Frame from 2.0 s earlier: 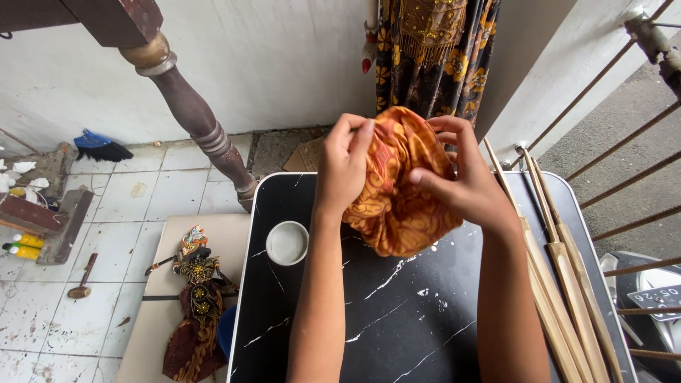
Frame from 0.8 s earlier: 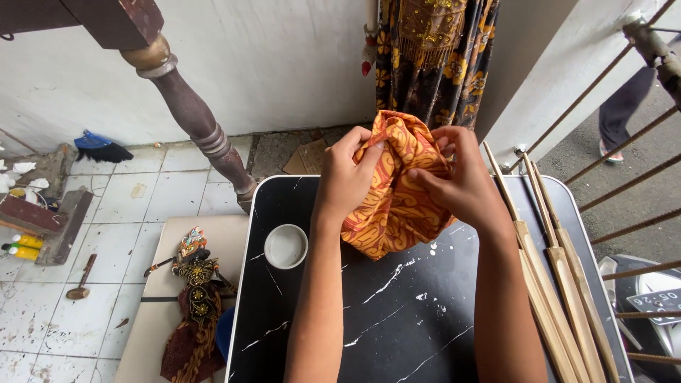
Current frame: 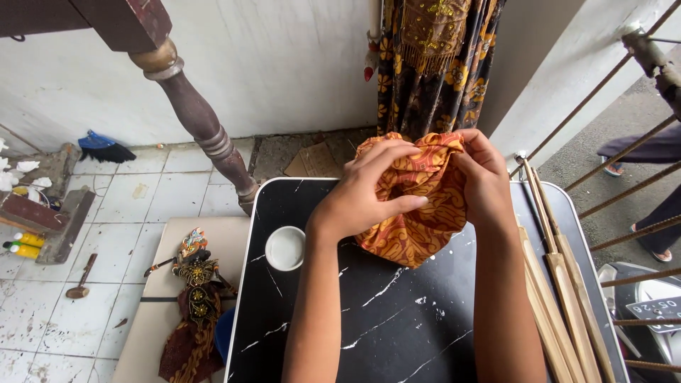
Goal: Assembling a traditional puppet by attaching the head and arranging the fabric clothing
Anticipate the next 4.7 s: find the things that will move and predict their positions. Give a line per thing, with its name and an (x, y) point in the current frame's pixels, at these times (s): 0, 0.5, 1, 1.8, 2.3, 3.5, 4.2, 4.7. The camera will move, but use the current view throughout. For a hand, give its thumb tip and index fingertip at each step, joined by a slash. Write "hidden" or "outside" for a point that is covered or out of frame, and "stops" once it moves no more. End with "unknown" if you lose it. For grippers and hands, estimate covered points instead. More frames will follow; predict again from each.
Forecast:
orange batik fabric skirt: (413, 202) (408, 192) (407, 196) (401, 195) (412, 198) (405, 206) (400, 210) (404, 179)
left hand: (420, 200)/(420, 151) (401, 151)/(396, 132) (390, 144)/(390, 132) (357, 142)/(360, 133) (405, 159)/(407, 163) (376, 140)/(388, 148) (411, 196)/(409, 167) (362, 131)/(370, 126)
right hand: (450, 156)/(443, 140) (406, 175)/(426, 142) (418, 159)/(444, 122) (450, 158)/(436, 143) (440, 153)/(429, 134) (413, 173)/(419, 152) (445, 147)/(432, 142) (437, 165)/(430, 149)

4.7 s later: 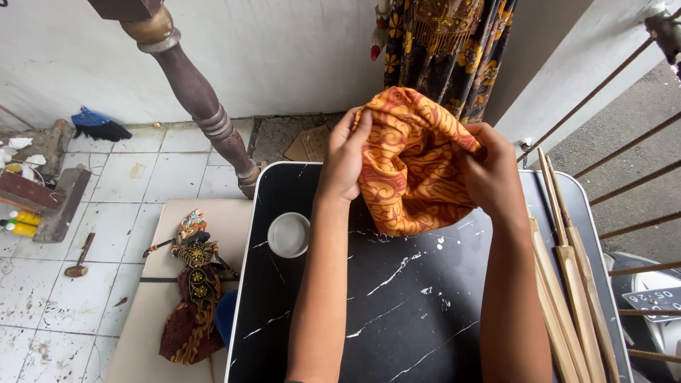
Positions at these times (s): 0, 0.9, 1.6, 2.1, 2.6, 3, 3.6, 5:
orange batik fabric skirt: (416, 163) (420, 204) (414, 174) (425, 195) (419, 189) (411, 146) (423, 142) (433, 192)
left hand: (375, 110)/(383, 105) (420, 167)/(428, 160) (369, 120)/(377, 104) (391, 123)/(381, 107) (390, 133)/(416, 128) (362, 111)/(379, 97) (377, 102)/(395, 85) (416, 160)/(432, 139)
right hand: (450, 149)/(445, 132) (471, 141)/(469, 108) (469, 133)/(468, 116) (463, 141)/(458, 127) (460, 133)/(461, 112) (404, 165)/(450, 105) (424, 141)/(453, 111) (463, 125)/(452, 124)

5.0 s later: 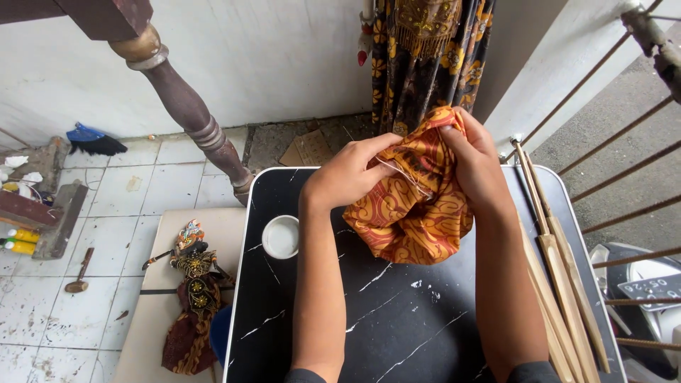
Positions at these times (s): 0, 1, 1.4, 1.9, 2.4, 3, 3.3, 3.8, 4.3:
orange batik fabric skirt: (413, 194) (407, 158) (414, 150) (403, 156) (402, 155) (398, 155) (402, 156) (405, 150) (410, 165)
left hand: (396, 164)/(410, 143) (387, 129)/(396, 115) (400, 121)/(407, 108) (383, 121)/(392, 109) (385, 119)/(394, 109) (384, 120)/(391, 108) (385, 120)/(393, 109) (395, 119)/(400, 105) (372, 117)/(379, 98)
right hand: (437, 128)/(427, 128) (420, 149)/(447, 94) (413, 156)/(446, 89) (409, 154)/(431, 94) (407, 147)/(428, 96) (402, 148)/(426, 97) (409, 148)/(430, 102) (402, 157)/(432, 95) (441, 147)/(430, 124)

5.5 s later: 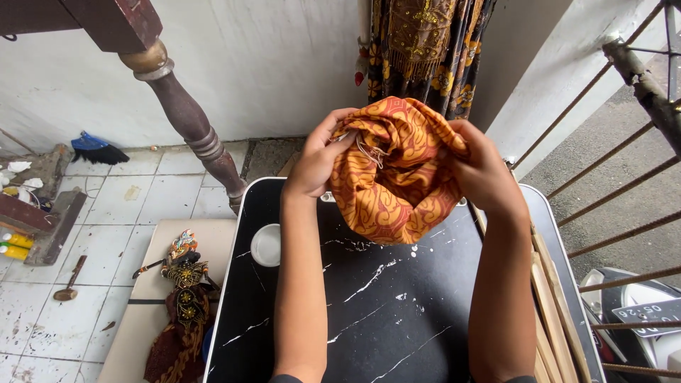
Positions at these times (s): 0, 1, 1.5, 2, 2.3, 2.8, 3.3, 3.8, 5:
orange batik fabric skirt: (398, 170) (400, 182) (394, 167) (398, 200) (390, 232) (400, 239) stops
left hand: (358, 136)/(361, 110) (390, 159)/(391, 135) (357, 150)/(357, 116) (380, 154)/(384, 158) (368, 192)/(364, 185) (414, 149)/(417, 135) (440, 117)/(436, 107) outside unknown
right hand: (438, 164)/(423, 131) (414, 147)/(421, 125) (433, 160)/(431, 117) (425, 163)/(418, 142) (417, 205)/(411, 188) (421, 150)/(429, 116) (470, 119)/(481, 89) outside unknown

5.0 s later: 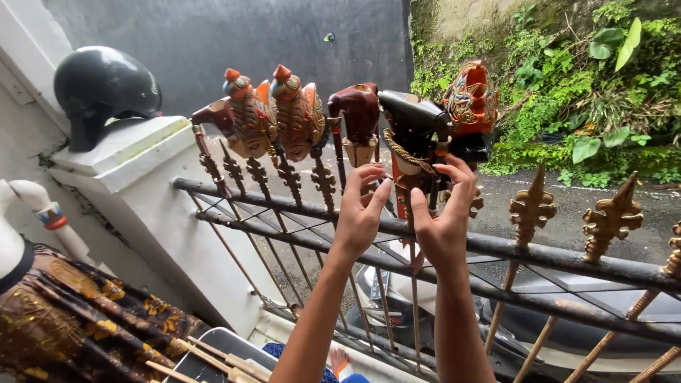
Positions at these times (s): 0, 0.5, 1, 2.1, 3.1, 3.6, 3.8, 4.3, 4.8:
black puppet torso with gold embroidery: (415, 144) (415, 136) (408, 123) (217, 238) outside outside outside outside outside
left hand: (388, 181)/(384, 173) (411, 166)/(389, 146) (417, 157)/(414, 134) (233, 260)/(232, 262) outside outside outside outside outside
right hand: (415, 190)/(436, 167) (437, 191)/(446, 155) (422, 174)/(430, 138) (251, 275)/(260, 245) outside outside outside outside outside

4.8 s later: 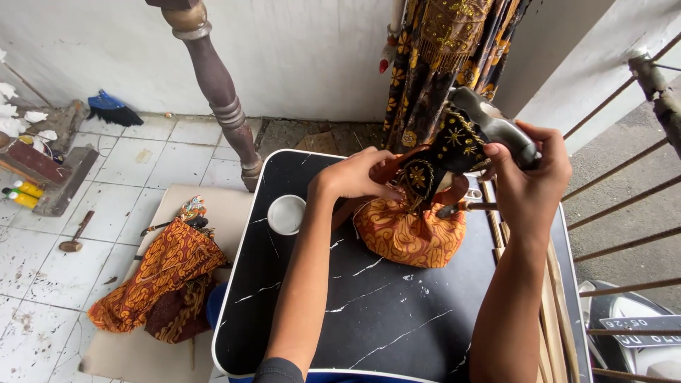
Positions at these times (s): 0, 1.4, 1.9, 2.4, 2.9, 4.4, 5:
orange batik fabric skirt: (411, 232) (408, 207) (415, 192) (402, 136) (388, 121) (369, 143) (364, 153)
black puppet torso with gold embroidery: (460, 149) (483, 104) (494, 99) (477, 105) (464, 109) (479, 108) (480, 114)
left hand: (399, 199)/(403, 163) (396, 178)/(373, 167) (402, 148)/(408, 138) (369, 96)/(399, 99) (358, 97)/(378, 90) (355, 171)/(356, 159) (350, 182)/(353, 172)
right hand: (488, 142)/(515, 129) (523, 116)/(544, 114) (532, 115)/(544, 94) (515, 119)/(525, 116) (497, 121)/(503, 123) (516, 118)/(519, 124) (519, 120)/(520, 127)

